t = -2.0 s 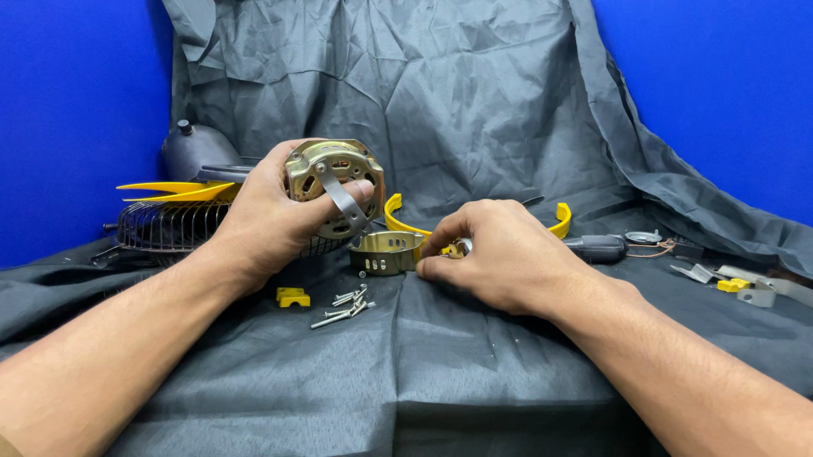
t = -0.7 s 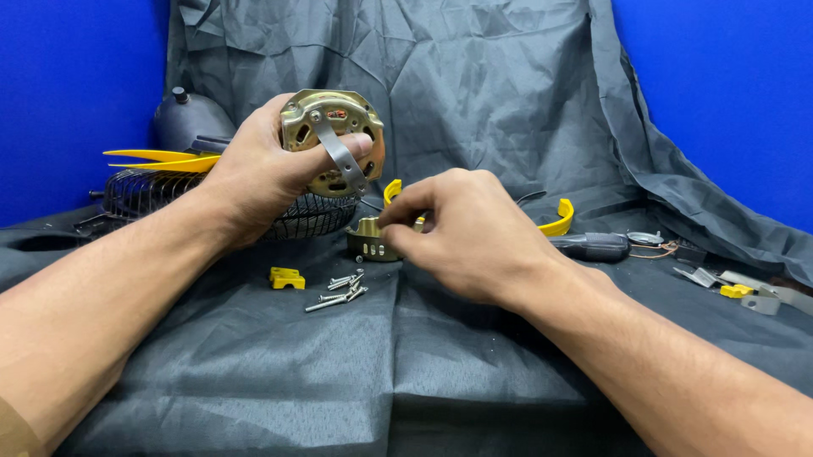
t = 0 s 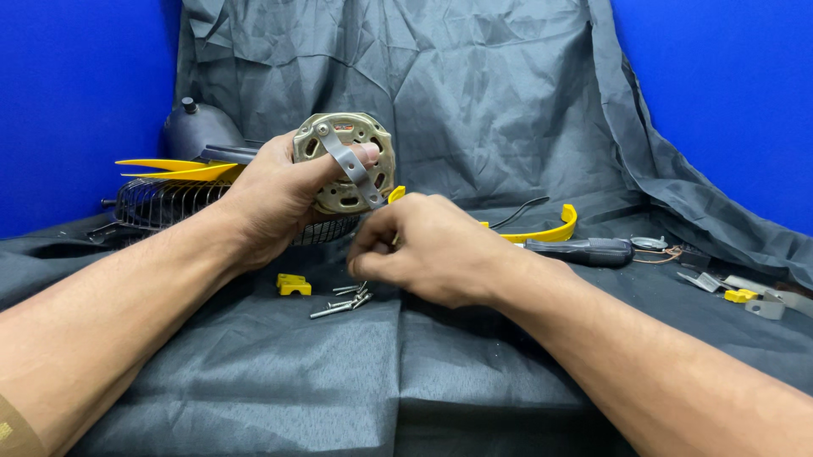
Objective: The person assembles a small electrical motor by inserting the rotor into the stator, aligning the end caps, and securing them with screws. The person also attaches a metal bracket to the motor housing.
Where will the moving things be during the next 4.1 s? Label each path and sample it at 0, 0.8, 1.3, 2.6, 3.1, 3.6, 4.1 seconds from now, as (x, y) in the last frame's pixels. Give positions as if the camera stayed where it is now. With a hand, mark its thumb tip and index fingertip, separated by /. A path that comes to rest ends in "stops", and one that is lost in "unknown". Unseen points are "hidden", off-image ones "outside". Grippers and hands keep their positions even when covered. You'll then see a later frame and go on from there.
brass motor with metal bracket: (344, 163) (373, 196) (378, 194) (384, 195) (361, 166) (354, 154) (355, 160)
small silver screw: (360, 281) (415, 178) (420, 171) (420, 171) (400, 140) (390, 121) (394, 127)
left hand: (368, 151)/(376, 147) (398, 195)/(400, 188) (405, 202)/(380, 164) (410, 215)/(390, 155) (389, 183)/(365, 124) (385, 162)/(362, 115) (388, 173)/(358, 116)
right hand: (359, 270)/(357, 262) (427, 161)/(417, 163) (429, 168)/(425, 163) (427, 172)/(420, 169) (433, 161)/(425, 169) (380, 266)/(366, 254) (386, 222)/(384, 228)

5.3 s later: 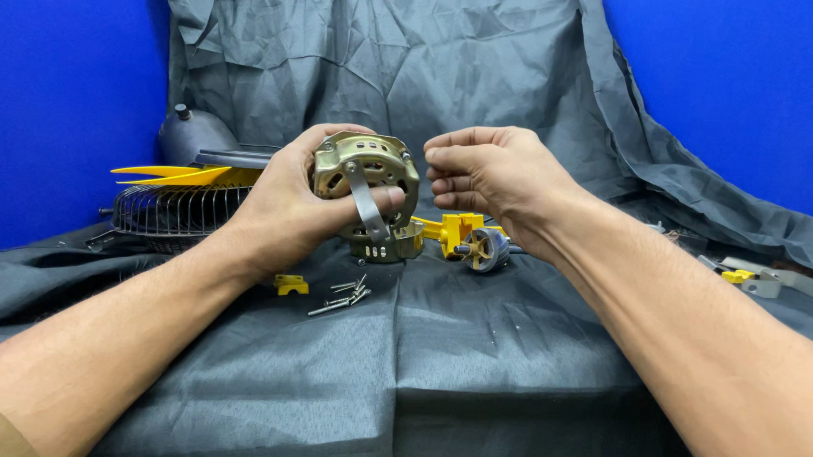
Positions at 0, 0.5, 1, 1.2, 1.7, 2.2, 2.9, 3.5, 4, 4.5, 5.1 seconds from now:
brass motor with metal bracket: (366, 185) (360, 185) (360, 184) (362, 185) (369, 215) (369, 219) (370, 230) (368, 234) (357, 246) (367, 241) (370, 243)
small silver screw: (405, 156) hidden hidden hidden (407, 189) hidden hidden hidden hidden hidden hidden
left hand: (392, 204)/(375, 142) (388, 194)/(373, 147) (387, 193)/(378, 155) (389, 192)/(377, 158) (394, 231)/(378, 177) (393, 242)/(377, 181) (392, 259)/(376, 196) (381, 259)/(382, 194) (391, 197)/(373, 200) (395, 205)/(365, 192) (394, 216)/(371, 203)
right hand: (430, 148)/(424, 156) (418, 168)/(397, 161) (418, 164)/(398, 162) (423, 158)/(405, 159) (419, 183)/(412, 188) (415, 195)/(410, 193) (408, 208)/(402, 205) (407, 205)/(398, 198) (396, 201)/(389, 199) (407, 180)/(401, 182) (406, 194)/(396, 196)

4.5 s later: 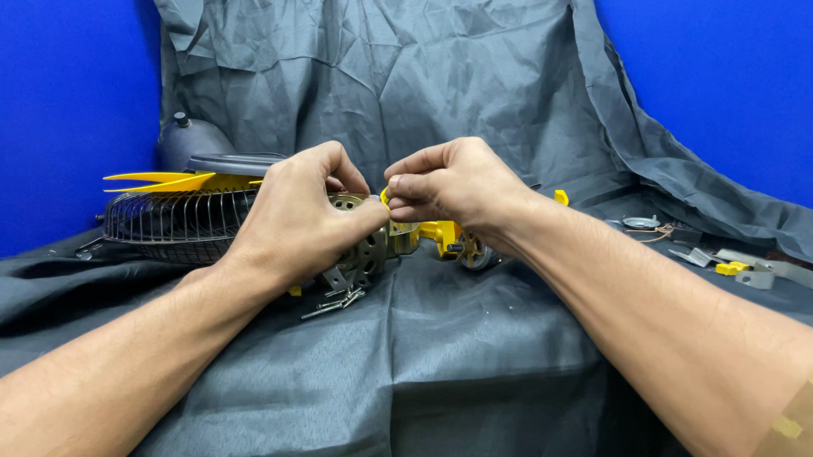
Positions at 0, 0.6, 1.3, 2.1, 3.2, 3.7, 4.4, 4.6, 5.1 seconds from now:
left hand: (382, 205)/(352, 193) (381, 216)/(358, 203) (381, 214)/(359, 202) (383, 213)/(361, 199) (389, 223)/(364, 204) (388, 223)/(363, 204) (386, 220)/(363, 203) (383, 218)/(363, 201) (377, 214)/(361, 202)
right hand: (394, 179)/(389, 182) (393, 193)/(384, 195) (397, 193)/(388, 201) (398, 193)/(390, 203) (394, 190)/(389, 205) (382, 188)/(399, 212) (395, 183)/(391, 207) (388, 186)/(384, 205) (381, 189)/(388, 212)

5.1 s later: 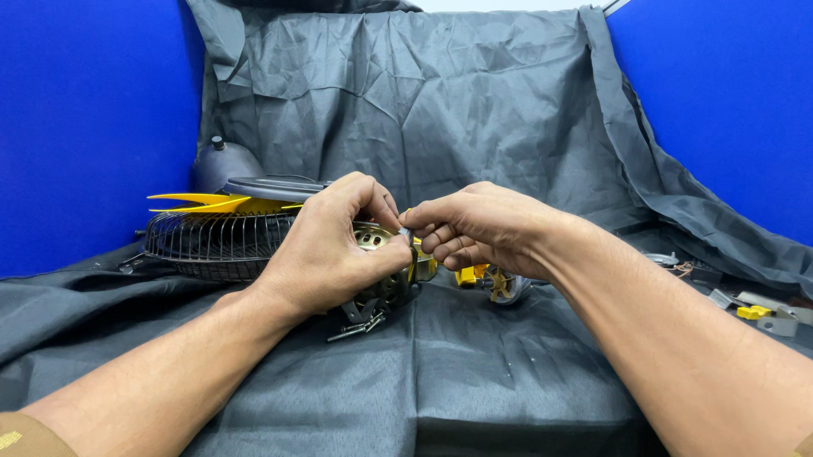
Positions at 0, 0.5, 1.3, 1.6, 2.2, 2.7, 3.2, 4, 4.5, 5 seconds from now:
right hand: (403, 217)/(409, 240) (414, 210)/(408, 226) (411, 213)/(412, 237) (411, 199)/(413, 235) (409, 189)/(411, 238) (409, 217)/(421, 247) (399, 210)/(421, 240) (411, 216)/(418, 243) stops

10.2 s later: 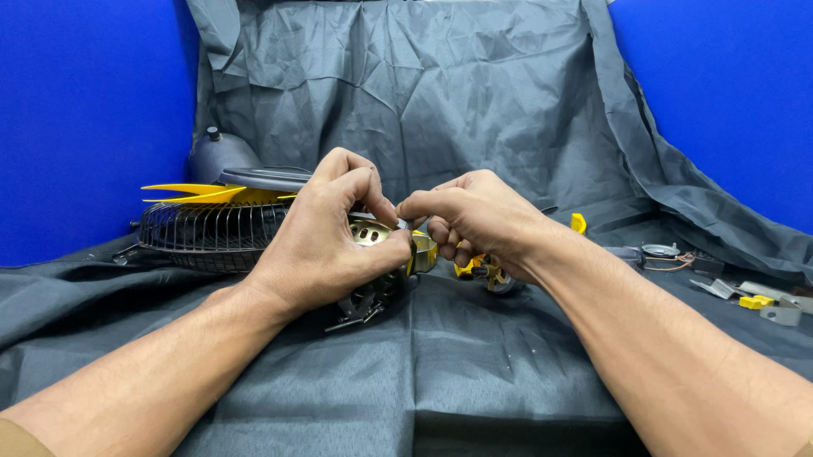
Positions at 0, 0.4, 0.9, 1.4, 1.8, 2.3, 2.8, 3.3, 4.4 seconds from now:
right hand: (404, 209)/(416, 233) (406, 208)/(416, 234) (407, 210)/(414, 233) (403, 213)/(417, 233) (409, 213)/(416, 231) (407, 214)/(410, 231) (407, 199)/(411, 228) (403, 210)/(405, 233) (408, 211)/(400, 226)

